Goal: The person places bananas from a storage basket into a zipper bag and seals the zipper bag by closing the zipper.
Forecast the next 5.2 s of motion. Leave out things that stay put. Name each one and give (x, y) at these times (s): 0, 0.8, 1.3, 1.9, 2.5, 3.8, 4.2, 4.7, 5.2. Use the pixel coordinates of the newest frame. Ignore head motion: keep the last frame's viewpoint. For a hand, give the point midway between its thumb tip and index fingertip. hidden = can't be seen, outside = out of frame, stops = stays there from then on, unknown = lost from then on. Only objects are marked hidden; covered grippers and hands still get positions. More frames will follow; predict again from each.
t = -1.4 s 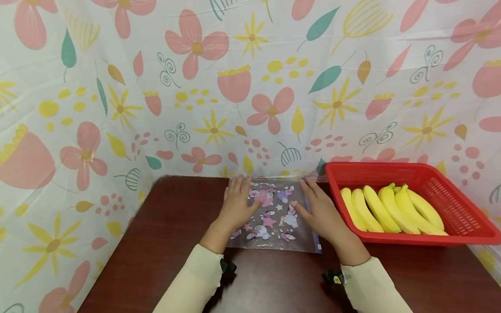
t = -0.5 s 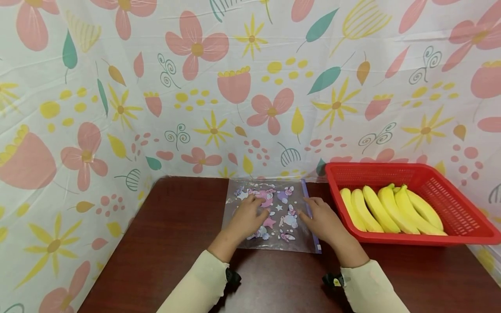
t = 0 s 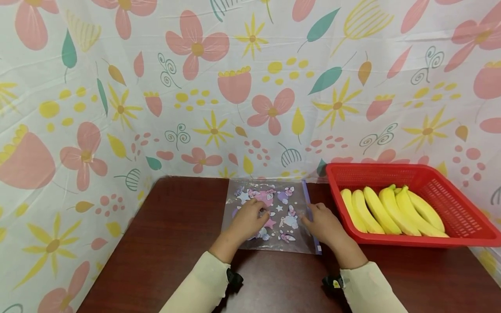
clear cartoon-print zipper bag: (270, 215) (267, 214) (267, 213) (258, 212) (250, 213) (240, 217) (238, 217) (243, 213) (242, 211)
left hand: (276, 212) (276, 215) (277, 215) (277, 210) (280, 209) (282, 208) (281, 212) (276, 206) (270, 200)
right hand: (312, 213) (316, 222) (315, 220) (305, 213) (294, 213) (283, 221) (282, 221) (281, 226) (283, 231)

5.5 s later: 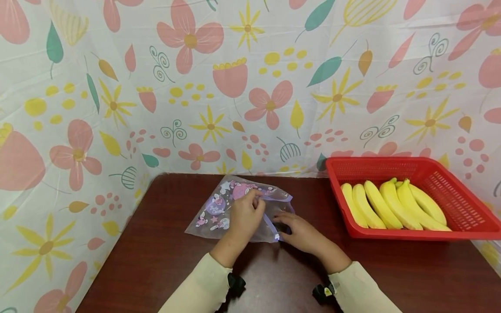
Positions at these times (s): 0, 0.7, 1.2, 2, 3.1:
clear cartoon-print zipper bag: (240, 210) (238, 207) (233, 206) (231, 205) (229, 205)
left hand: (270, 197) (270, 193) (266, 190) stops
right hand: (284, 226) (286, 216) (294, 207) (313, 199) (356, 191)

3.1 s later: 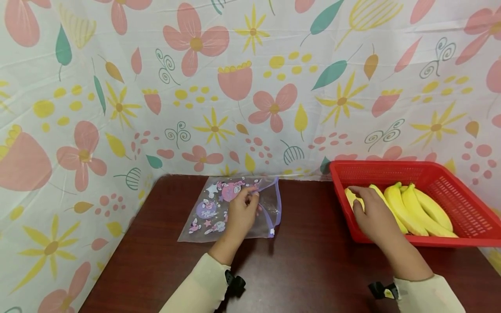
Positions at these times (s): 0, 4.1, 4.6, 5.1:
yellow banana: (354, 205) (357, 204) (362, 198) (360, 192)

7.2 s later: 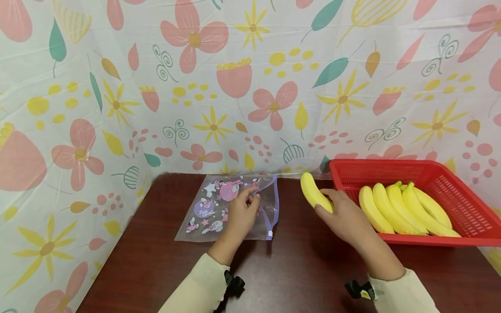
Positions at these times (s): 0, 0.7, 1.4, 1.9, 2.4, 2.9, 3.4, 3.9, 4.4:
yellow banana: (316, 197) (303, 208) (291, 211) (284, 213) (279, 211) (276, 212) (274, 211) (268, 215) (265, 217)
left hand: (268, 191) (269, 192) (270, 193) (271, 194) (273, 195) (276, 199) stops
right hand: (326, 201) (312, 212) (302, 216) (294, 216) (288, 212) (285, 215) (285, 218) (279, 218) (279, 218)

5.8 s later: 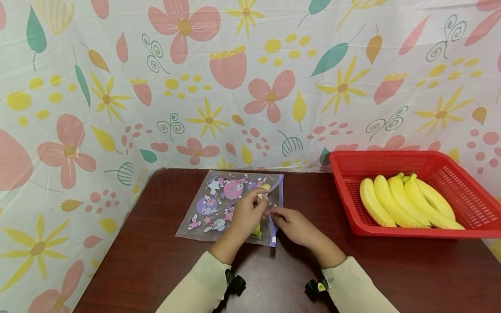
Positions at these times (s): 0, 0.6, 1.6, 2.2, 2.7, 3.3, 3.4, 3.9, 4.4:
yellow banana: (373, 204) (373, 204) (373, 204) (373, 204) (373, 204) (373, 204) (373, 204) (373, 204) (364, 191)
right hand: (278, 215) (285, 207) (304, 193) (324, 187) (340, 186) (358, 187) (360, 187) (369, 191) (372, 195)

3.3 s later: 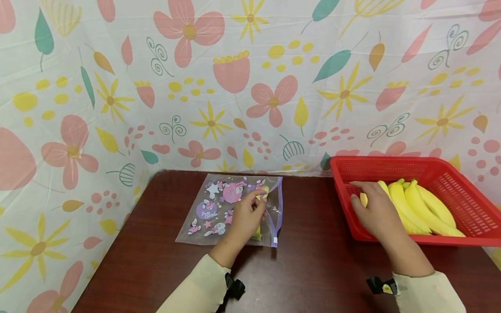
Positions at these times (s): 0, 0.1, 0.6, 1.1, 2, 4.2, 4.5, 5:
yellow banana: (366, 201) (366, 201) (366, 201) (367, 199) (367, 204) (361, 201) (362, 199) (365, 190)
right hand: (359, 192) (361, 192) (370, 196) (373, 200) (377, 205) (371, 203) (372, 201) (375, 193)

